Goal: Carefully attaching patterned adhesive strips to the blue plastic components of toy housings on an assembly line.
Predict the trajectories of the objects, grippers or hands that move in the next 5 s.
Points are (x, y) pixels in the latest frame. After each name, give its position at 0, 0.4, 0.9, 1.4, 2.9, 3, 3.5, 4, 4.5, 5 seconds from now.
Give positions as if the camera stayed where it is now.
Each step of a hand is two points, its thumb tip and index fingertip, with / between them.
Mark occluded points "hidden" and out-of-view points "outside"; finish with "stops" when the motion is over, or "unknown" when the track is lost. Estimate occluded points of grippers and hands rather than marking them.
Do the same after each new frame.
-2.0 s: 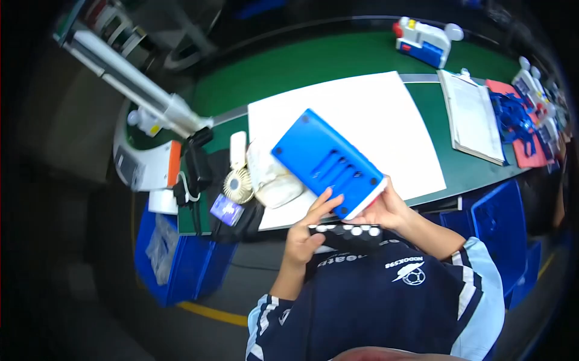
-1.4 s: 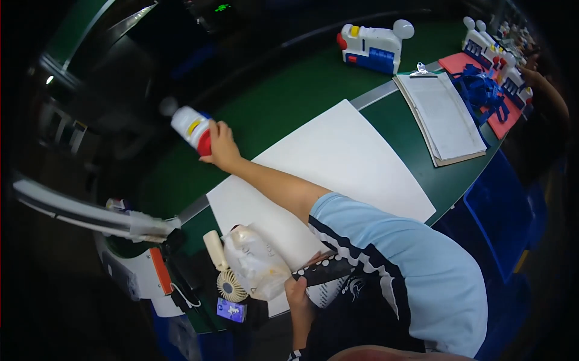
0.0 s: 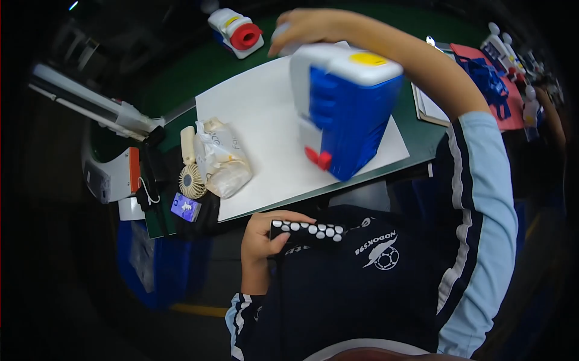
blue and white toy projector: (346, 108) (319, 115) (306, 108) (306, 105) (315, 123) (315, 123) (312, 123) (310, 116) stops
black dotted adhesive pad sheet: (308, 232) (356, 185) (335, 160) (336, 158) (349, 168) (349, 168) (347, 167) (344, 165) (343, 171) (345, 176)
left hand: (293, 233)/(307, 218) (332, 195)/(332, 185) (321, 166)/(317, 145) (325, 157)/(320, 149) (336, 180)/(320, 176) (336, 180)/(322, 176) (335, 180)/(319, 176) (332, 175)/(314, 176) (330, 183)/(314, 183) (328, 187)/(313, 184)
right hand: (281, 52)/(284, 29) (260, 92)/(270, 88) (348, 90)/(349, 78) (360, 154)/(361, 135) (356, 143)/(354, 141) (356, 144)/(355, 142) (353, 143)/(358, 121) (345, 169)/(349, 156) (344, 173)/(350, 162) (335, 56)/(331, 55)

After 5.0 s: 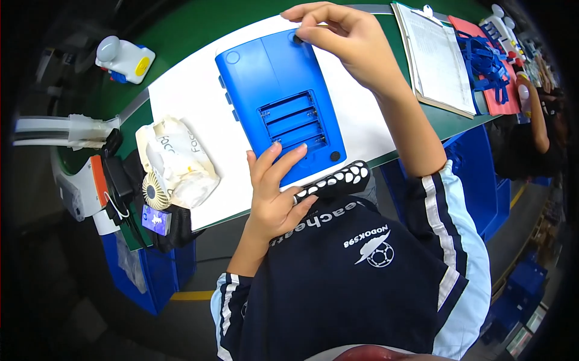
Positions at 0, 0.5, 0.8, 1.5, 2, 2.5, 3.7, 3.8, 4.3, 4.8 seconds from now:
round black adhesive pad: hidden hidden hidden hidden hidden (276, 76) (239, 53) (238, 56) (234, 58) (234, 58)
left hand: (313, 198)/(296, 196) (315, 198)/(299, 197) (315, 198)/(299, 197) (317, 194)/(294, 186) (317, 195)/(298, 181) (325, 191)/(300, 191) (331, 192)/(309, 192) (332, 192)/(308, 191) (326, 195)/(308, 177) (322, 185)/(310, 174)
right hand: (314, 34)/(308, 31) (302, 32)/(299, 33) (301, 33)/(298, 30) (325, 193)/(320, 171) (342, 170)/(343, 161) (298, 68)/(294, 59) (245, 44)/(252, 41) (248, 45)/(254, 41) (328, 192)/(322, 170) (326, 182)/(329, 169)

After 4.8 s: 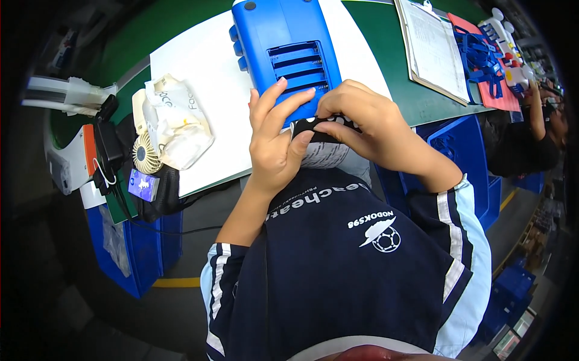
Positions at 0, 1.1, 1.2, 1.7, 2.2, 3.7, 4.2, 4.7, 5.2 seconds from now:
blue and white toy projector: (285, 56) (294, 73) (293, 75) (294, 75) (299, 83) outside outside stops
blue and white toy projector: outside outside outside outside outside outside outside hidden (350, 3)
black dotted adhesive pad sheet: (324, 131) (331, 134) (331, 134) (330, 133) (341, 139) (261, 153) (256, 155) (252, 159) (258, 194)
left hand: (319, 133)/(307, 129) (333, 138)/(303, 130) (333, 139)/(303, 131) (335, 138)/(306, 131) (333, 144)/(304, 135) (234, 147)/(253, 144) (237, 153)/(247, 146) (234, 155)/(244, 152) (239, 198)/(249, 187)
right hand: (324, 131)/(328, 115) (308, 111)/(312, 100) (306, 110)/(311, 101) (306, 108)/(312, 98) (323, 108)/(328, 85) outside outside outside outside

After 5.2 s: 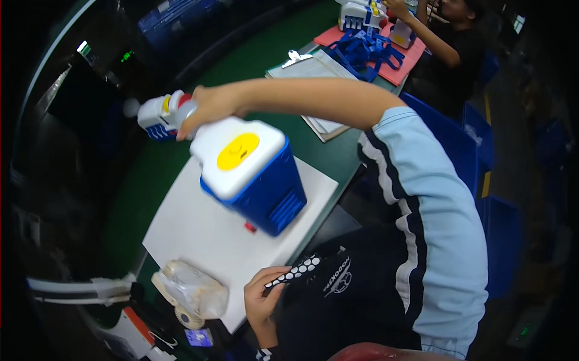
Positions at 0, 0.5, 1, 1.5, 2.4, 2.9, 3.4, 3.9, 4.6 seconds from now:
blue and white toy projector: (249, 173) (233, 235) (218, 227) (219, 228) (229, 228) (236, 231) (234, 234) (233, 236) (226, 225)
black dotted adhesive pad sheet: (292, 274) (290, 276) (269, 257) (269, 265) (283, 263) (284, 264) (281, 266) stops
round black adhesive pad: hidden hidden hidden hidden (287, 225) (269, 249) (269, 249) (265, 255) (265, 255)
left hand: (283, 284)/(284, 274) (280, 289)/(276, 284) (258, 272)/(251, 275) (257, 270)/(253, 274) (278, 275)/(267, 275) (281, 275)/(269, 274) unknown
right hand: (182, 142)/(199, 104) (185, 218)/(188, 217) (223, 164)/(220, 162) (289, 256)/(275, 236) (292, 220)/(294, 218) (274, 244)/(272, 239) (274, 244)/(272, 239) (283, 269)/(276, 243) (288, 264)/(287, 257)

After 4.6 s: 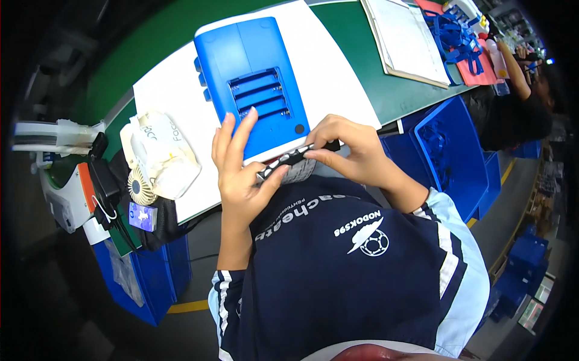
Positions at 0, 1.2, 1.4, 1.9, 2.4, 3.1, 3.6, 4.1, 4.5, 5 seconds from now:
black dotted adhesive pad sheet: (297, 159) (302, 157) (303, 156) (302, 155) (287, 158) (285, 161) (280, 159) (287, 157) (302, 152) (307, 151)
right hand: (311, 157)/(317, 147) (269, 19)/(268, 21) (270, 19)/(269, 21) (271, 21)/(272, 10) (292, 175)/(285, 141) (293, 155)/(293, 142) (293, 155)/(289, 144) (300, 154)/(298, 143) (277, 68)/(281, 51) (231, 21)/(234, 24)

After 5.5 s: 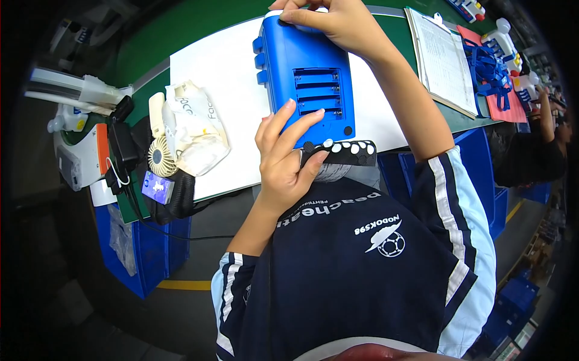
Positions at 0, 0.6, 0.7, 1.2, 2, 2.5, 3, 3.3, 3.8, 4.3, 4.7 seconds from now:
blue and white toy projector: (307, 79) (307, 79) (306, 82) (307, 69) (311, 78) (312, 84) (304, 79) (281, 89) (269, 75) outside outside
black dotted adhesive pad sheet: (338, 154) (338, 154) (337, 153) (332, 161) (340, 153) (340, 157) (336, 157) (306, 172) (281, 172) (296, 177) (264, 167)
round black adhesive pad: (347, 130) (347, 130) (347, 130) (347, 130) (347, 130) (347, 130) (347, 130) (347, 130) (289, 127) hidden hidden
round black adhesive pad: (323, 24) (323, 24) (323, 24) (323, 24) (323, 24) (323, 24) (323, 24) (323, 24) (244, 23) hidden hidden
round black adhesive pad: (283, 21) (282, 19) (288, 20) (288, 20) (288, 20) (288, 20) (288, 20) (288, 20) (210, 48) hidden hidden
round black adhesive pad: (307, 145) (307, 144) (308, 143) (308, 139) (308, 130) (309, 136) hidden hidden hidden hidden hidden
right hand: (287, 17)/(291, 17) (283, 11)/(292, 5) (298, 61)/(299, 45) (330, 151)/(327, 135) (315, 131)/(320, 123) (318, 137)/(324, 130) (377, 86)/(374, 105) (335, 125)/(305, 155) (329, 102)/(300, 112) outside (132, 19)/(109, 19)

